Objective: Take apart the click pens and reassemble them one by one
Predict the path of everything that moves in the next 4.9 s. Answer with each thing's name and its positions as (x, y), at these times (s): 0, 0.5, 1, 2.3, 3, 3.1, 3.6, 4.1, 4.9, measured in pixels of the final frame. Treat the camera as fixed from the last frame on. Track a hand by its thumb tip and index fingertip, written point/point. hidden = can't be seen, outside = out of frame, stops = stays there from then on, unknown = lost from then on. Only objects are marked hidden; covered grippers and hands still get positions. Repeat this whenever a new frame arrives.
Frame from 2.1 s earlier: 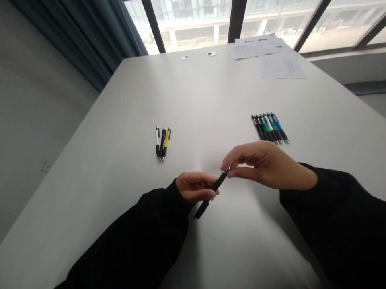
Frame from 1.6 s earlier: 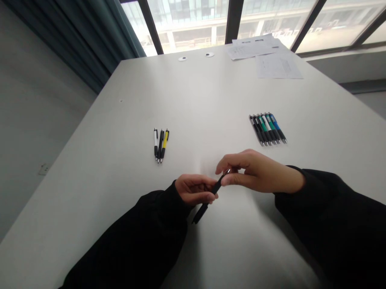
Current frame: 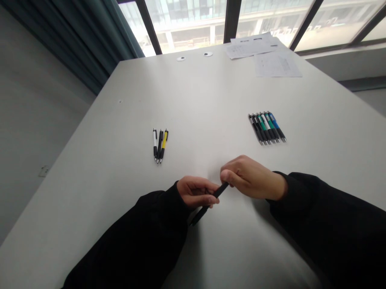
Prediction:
black click pen: (209, 203) (208, 202) (208, 202) (227, 166) (220, 153) (221, 146) (251, 128) stops
left hand: (220, 203)/(221, 195) (217, 200)/(219, 192) (217, 203)/(219, 191) (241, 135)/(243, 93) (228, 129)/(213, 116) (226, 132)/(209, 116) (226, 145)/(225, 150) stops
right hand: (217, 175)/(233, 188) (223, 180)/(225, 181) (223, 177)/(240, 187) (230, 201)/(224, 208) (227, 168)/(234, 175) (233, 159)/(239, 167) (259, 136)/(264, 146) (262, 134)/(266, 145) (262, 135)/(264, 146)

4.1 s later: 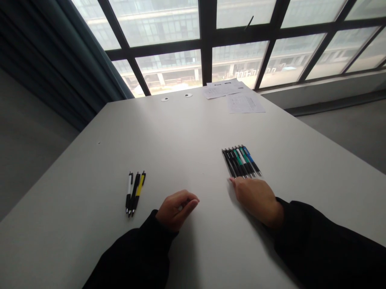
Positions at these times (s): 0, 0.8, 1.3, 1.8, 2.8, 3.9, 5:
yellow click pen: (139, 191) (139, 191) (139, 191) (139, 191) (143, 175) (153, 183) (206, 184)
left hand: (196, 200)/(197, 205) (197, 201)/(197, 206) (196, 201)/(197, 205) (196, 201)/(197, 205) (159, 184)/(159, 183) (148, 188)/(146, 189) (178, 197)/(182, 187)
right hand: (234, 180)/(241, 188) (234, 180)/(240, 189) (234, 181)/(239, 189) (234, 182)/(238, 192) (218, 211)/(231, 217) (219, 203)/(220, 200) (228, 187)/(226, 183)

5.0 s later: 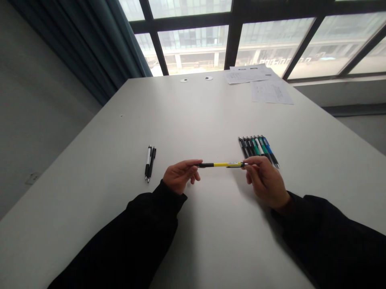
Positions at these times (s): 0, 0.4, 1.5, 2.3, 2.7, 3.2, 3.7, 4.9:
left hand: (199, 168)/(201, 162) (199, 165)/(197, 164) (195, 166)/(195, 174) (194, 164)/(194, 175) (193, 164)/(192, 180) (193, 165)/(191, 185) (194, 165)/(194, 177) (194, 166)/(193, 162)
right hand: (248, 167)/(246, 164) (248, 165)/(246, 162) (246, 164)/(245, 172) (245, 168)/(243, 172) (246, 167)/(244, 175) (246, 168)/(245, 178) (246, 169)/(245, 178) (241, 170)/(239, 167)

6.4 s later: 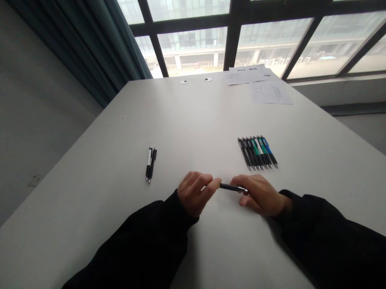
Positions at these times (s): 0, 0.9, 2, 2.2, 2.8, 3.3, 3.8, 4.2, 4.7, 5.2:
yellow click pen: (217, 185) (213, 184) (212, 181) (211, 182) (211, 184) (211, 184) (210, 181) (210, 181) (210, 181) (205, 182)
silver pen tip cone: (244, 191) (234, 184) (228, 180) (229, 182) (228, 183) (229, 184) hidden hidden hidden hidden
right hand: (240, 203)/(232, 188) (232, 188)/(235, 189) (231, 183)/(229, 183) (231, 184)/(228, 183) (229, 188)/(229, 186) (231, 188)/(230, 188) (232, 187)/(241, 193) (227, 189)/(238, 190) (227, 187)/(239, 188) (231, 191)/(228, 188)

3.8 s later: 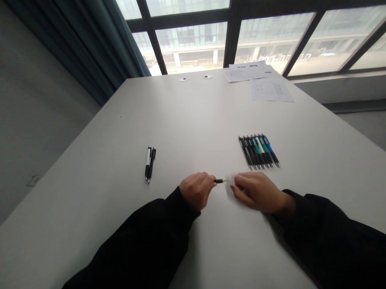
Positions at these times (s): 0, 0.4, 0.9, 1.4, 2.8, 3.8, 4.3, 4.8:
yellow click pen: (210, 181) (211, 181) (211, 181) (205, 182) (196, 181) stops
left hand: (215, 182)/(214, 184) (215, 182)/(214, 183) (215, 183)/(215, 183) (218, 185)/(218, 184) (215, 185)/(209, 188) (215, 186)/(209, 188) (216, 185)/(210, 188) (220, 190)/(211, 191)
right hand: (233, 187)/(242, 193) (228, 189)/(239, 189) (227, 187)/(240, 187) (232, 191)/(228, 188) (241, 188)/(245, 188) (244, 188)/(239, 180) (243, 191)/(239, 181) (239, 203)/(238, 190)

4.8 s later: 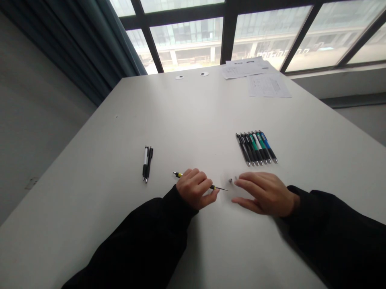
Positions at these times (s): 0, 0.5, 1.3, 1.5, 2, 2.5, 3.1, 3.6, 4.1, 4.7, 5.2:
yellow click pen: (195, 181) (197, 183) (210, 203) (212, 202) (213, 203) (217, 197) (217, 197) (213, 187) (221, 203) (222, 209) (224, 207)
thin ink refill: (220, 189) (226, 196) (252, 187) (252, 185) (252, 187) (252, 189) (252, 194) (254, 193) (278, 185) (259, 177) (250, 187)
left hand: (217, 187)/(208, 188) (224, 195)/(210, 192) (217, 232)/(224, 221) (217, 231)/(227, 218) (208, 189)/(219, 195) (211, 189)/(214, 194) (211, 191)/(222, 197) (215, 191)/(220, 189) (225, 206)/(230, 194) (229, 216)/(232, 202) (228, 214)/(233, 202)
right hand: (236, 199)/(235, 186) (234, 202)/(241, 206) (253, 195)/(265, 203) (255, 191)/(270, 201) (262, 189)/(253, 188) (261, 194)/(251, 193) (262, 193)/(250, 191) (262, 191)/(253, 193) (275, 187)/(274, 184) (264, 176)/(261, 176) (251, 196)/(242, 183)

